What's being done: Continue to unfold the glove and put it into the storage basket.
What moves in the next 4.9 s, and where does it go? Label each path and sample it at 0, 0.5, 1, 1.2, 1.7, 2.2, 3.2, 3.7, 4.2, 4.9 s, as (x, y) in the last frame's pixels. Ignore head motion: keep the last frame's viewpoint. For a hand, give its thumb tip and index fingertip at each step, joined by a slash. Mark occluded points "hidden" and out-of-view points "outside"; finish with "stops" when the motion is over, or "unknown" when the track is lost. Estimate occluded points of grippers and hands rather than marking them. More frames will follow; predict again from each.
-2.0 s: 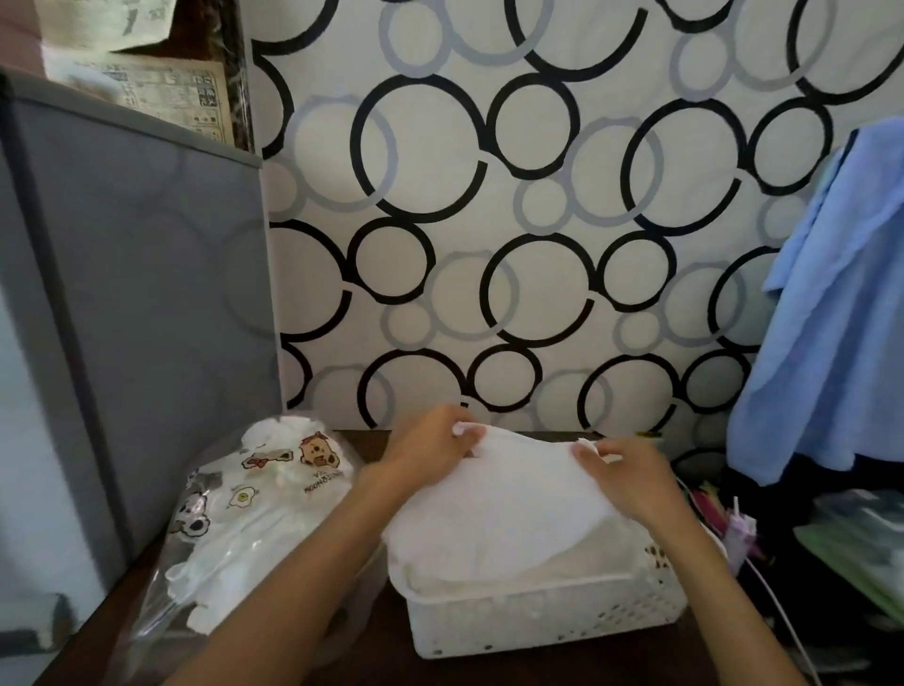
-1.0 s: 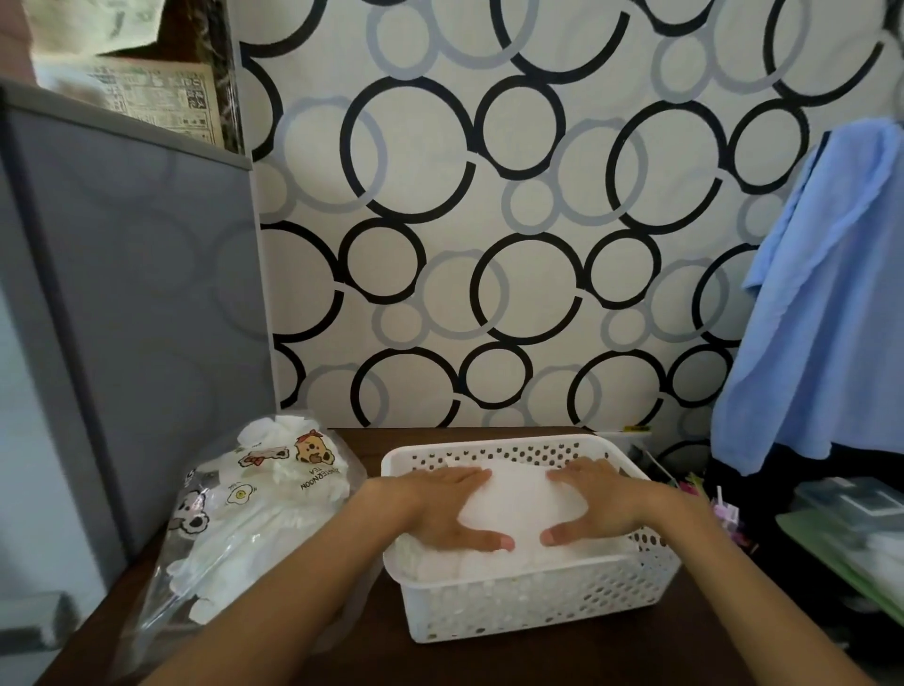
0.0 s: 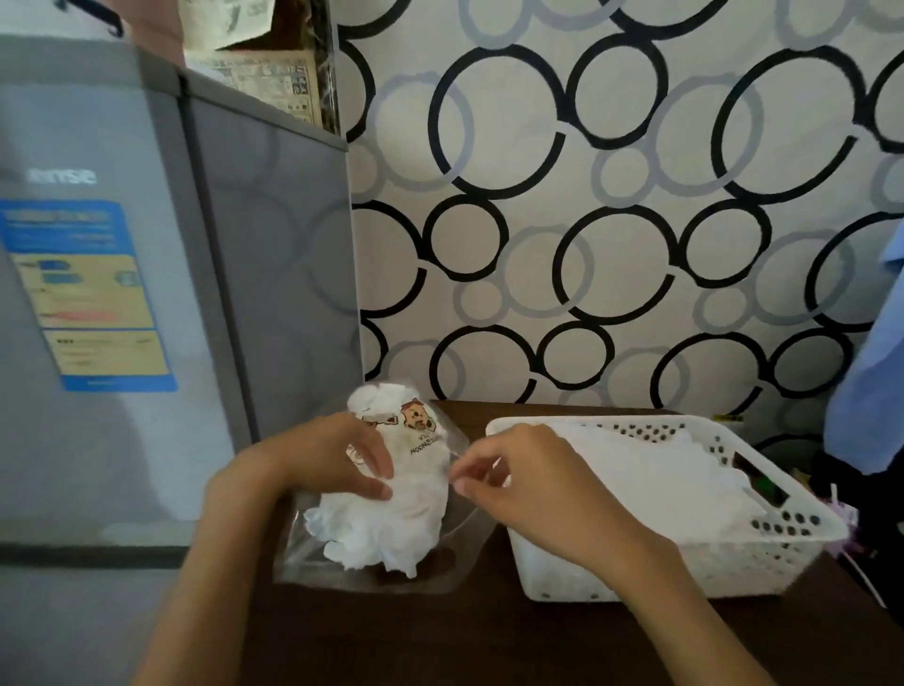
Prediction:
white glove: hidden (420, 527) (463, 493) (479, 488) (500, 489) (500, 459) (553, 390) (643, 378) (617, 474) (614, 483)
left hand: (394, 495)/(395, 481) (392, 424)/(390, 431) (404, 436)/(406, 429) (456, 477)/(463, 424) (491, 435)/(492, 408) (502, 414)/(501, 409) (471, 349)/(474, 391) (518, 302)/(517, 344) (576, 396)/(559, 400) (585, 525)/(553, 445)
right hand: (446, 476)/(433, 470) (424, 480)/(422, 483) (475, 434)/(472, 444) (496, 430)/(487, 433) (518, 434)/(515, 435) (535, 416)/(527, 397) (646, 321)/(631, 352) (706, 294)/(681, 316) (684, 413)/(681, 420) (631, 501)/(653, 438)

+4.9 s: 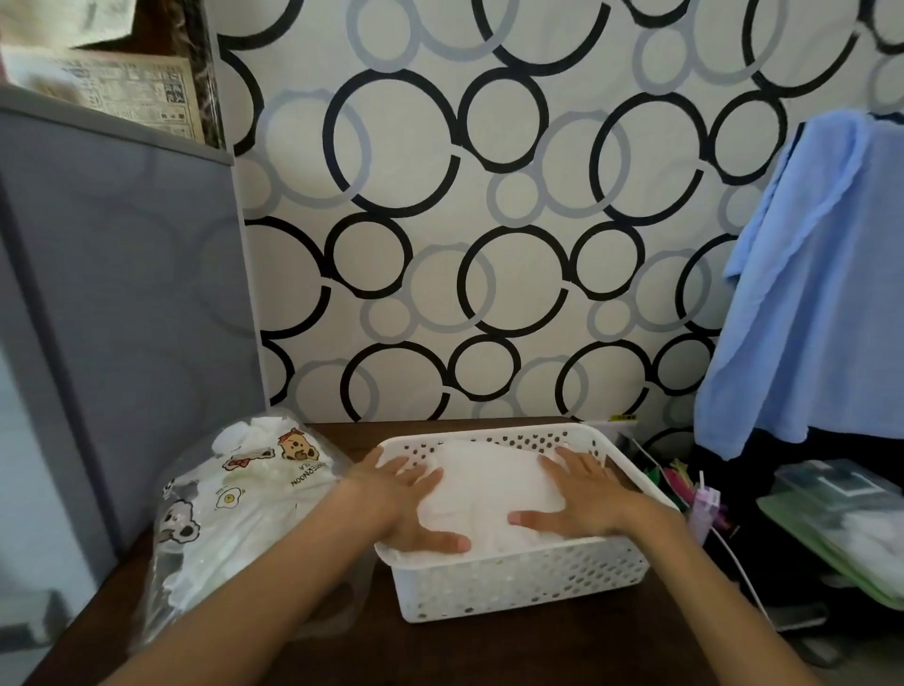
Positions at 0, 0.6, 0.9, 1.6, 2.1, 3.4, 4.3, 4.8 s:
white glove: hidden hidden hidden hidden (249, 506) (264, 517) (279, 546) (265, 537)
clear cartoon-printed bag of gloves: (247, 526) (247, 526) (247, 526) (232, 523) (224, 508) (135, 568) stops
left hand: (465, 542)/(443, 463) (418, 494)/(422, 490) (265, 527)/(256, 475) (235, 474)/(239, 487) (233, 425)/(239, 434) (290, 465)/(284, 464) (283, 515)/(286, 496) (284, 479)/(288, 475)
right hand: (511, 512)/(537, 448) (540, 458)/(534, 442) (380, 478)/(369, 459) (305, 519)/(307, 525) (218, 522)/(224, 496) (280, 465)/(285, 459) (301, 555)/(292, 499) (289, 540)/(310, 483)

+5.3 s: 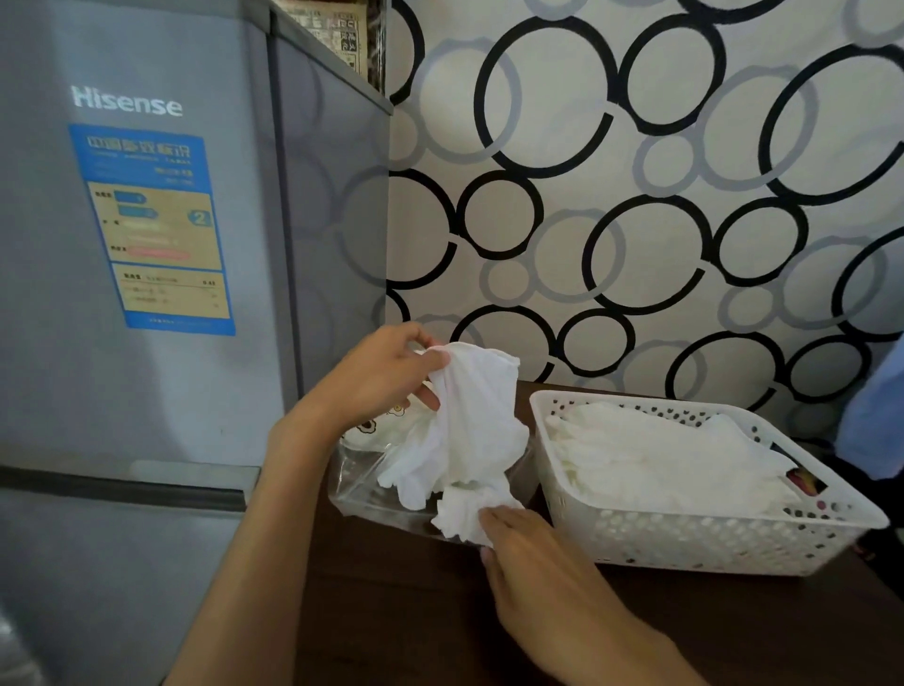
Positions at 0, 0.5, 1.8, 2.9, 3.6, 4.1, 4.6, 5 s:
white glove: (463, 421) (450, 395) (517, 484) (582, 442) (630, 425) (664, 383) (661, 360) (649, 447)
left hand: (448, 352)/(446, 360) (412, 307)/(417, 316) (460, 470)/(462, 459) (595, 365)/(585, 399) (572, 356)/(571, 370) (592, 303)/(599, 335) (592, 235)/(590, 251) (633, 373)/(621, 374)
right hand: (473, 539)/(464, 499) (463, 514)/(441, 465) (548, 436)/(535, 433) (634, 432)/(622, 354) (705, 356)/(688, 351) (762, 276)/(749, 274) (752, 285)/(746, 292) (740, 401)/(734, 406)

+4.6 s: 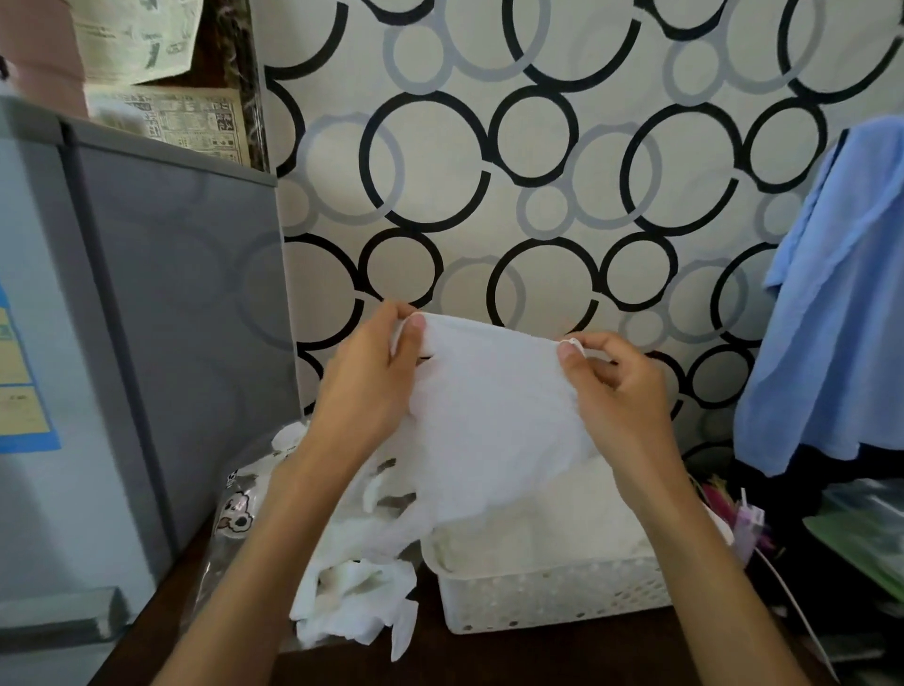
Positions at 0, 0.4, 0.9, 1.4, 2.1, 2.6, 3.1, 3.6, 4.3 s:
white glove: (492, 421) (535, 492) (550, 501) (540, 508) (535, 509) (572, 507) stops
white glove: (367, 597) (367, 597) (367, 597) (367, 597) (367, 597) (367, 597) (356, 578) (360, 544) (398, 473)
left hand: (414, 309)/(420, 322) (512, 420)/(505, 421) (534, 512)/(479, 498) (476, 500)/(445, 485) (499, 524)/(486, 473) (349, 537)/(361, 510) (346, 540)/(358, 507) (370, 487)/(374, 470) (334, 415)/(319, 418)
right hand: (565, 340)/(559, 347) (609, 435)/(607, 440) (603, 444)/(611, 441) (609, 447)/(608, 426) (577, 538)/(569, 475) (402, 527)/(403, 516) (348, 509)/(350, 512) (375, 443)/(367, 445) (408, 430)/(403, 434)

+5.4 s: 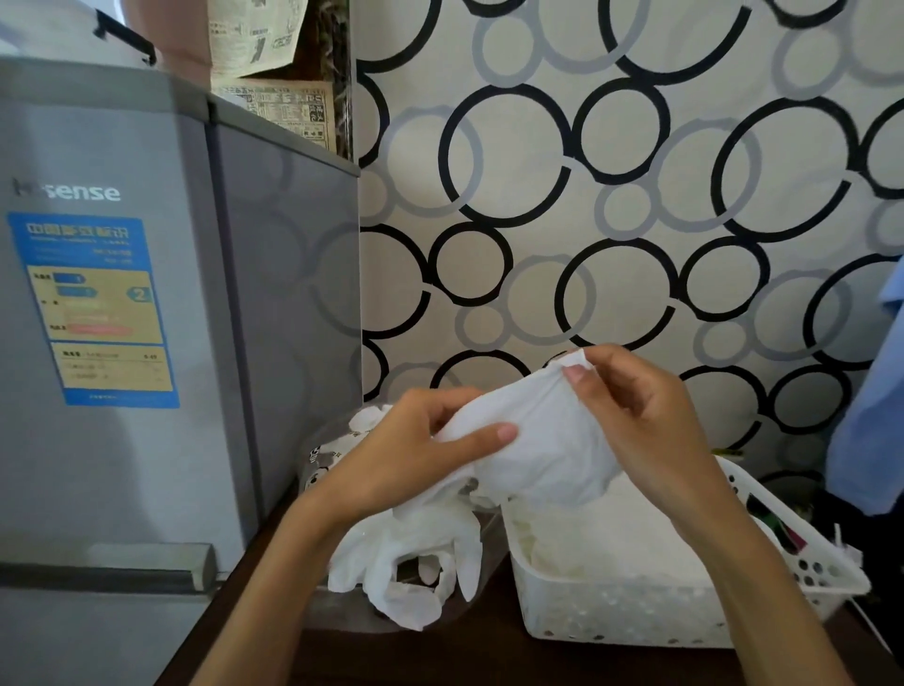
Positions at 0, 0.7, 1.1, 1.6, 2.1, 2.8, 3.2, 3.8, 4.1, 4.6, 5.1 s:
white glove: (534, 441) (634, 374) (621, 358) (625, 497) (653, 510) (648, 528) stops
white glove: hidden hidden hidden hidden hidden hidden hidden (412, 521) (403, 521) (431, 520) (409, 454)
clear cartoon-printed bag of gloves: (388, 516) (388, 516) (388, 516) (388, 516) (388, 516) (388, 516) (388, 516) (397, 493) (391, 491) (376, 516) (371, 515)
left hand: (514, 425)/(523, 419) (526, 331)/(545, 344) (489, 287)/(492, 322) (601, 423)/(577, 419) (629, 519)/(617, 458) (548, 509)/(555, 488) (455, 497)/(473, 473) (384, 455)/(388, 459) (381, 456)/(399, 475) (406, 460)/(423, 439) (381, 418)/(390, 417)
right hand: (571, 362)/(553, 360) (698, 284)/(682, 300) (677, 275)/(664, 291) (711, 449)/(707, 452) (704, 451)/(717, 438) (689, 516)/(678, 466) (630, 496)/(614, 468) (464, 523)/(450, 507) (429, 506)/(425, 502) (432, 439)/(435, 451) (425, 472)/(423, 452)

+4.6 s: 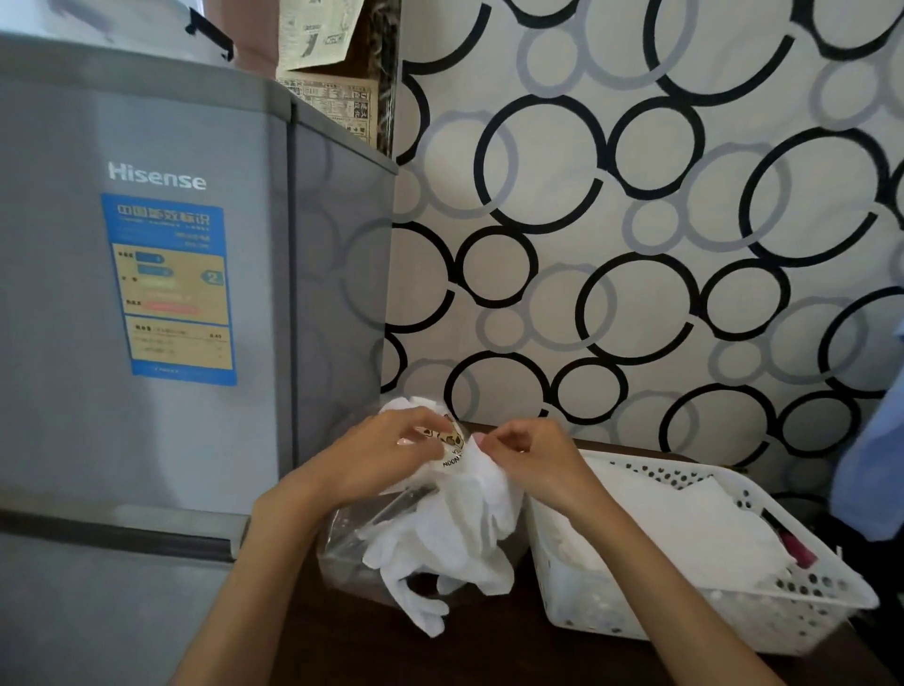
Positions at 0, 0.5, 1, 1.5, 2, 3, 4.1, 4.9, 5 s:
white glove: (466, 509) (451, 446) (464, 453) (480, 496) (551, 429) (668, 441) (645, 521) (653, 522) (652, 528)
left hand: (448, 451)/(462, 433) (424, 410)/(434, 410) (401, 419)/(419, 381) (460, 447)/(470, 435) (484, 368)/(493, 383) (583, 335)/(578, 357) (565, 447)/(582, 444) (631, 521)/(601, 461) (569, 475)/(567, 456)
right hand: (470, 434)/(472, 445) (468, 464)/(464, 445) (522, 418)/(514, 408) (497, 446)/(496, 429) (626, 365)/(612, 368) (765, 365)/(747, 382) (734, 463)/(744, 465) (700, 533)/(697, 487) (697, 517)/(694, 483)

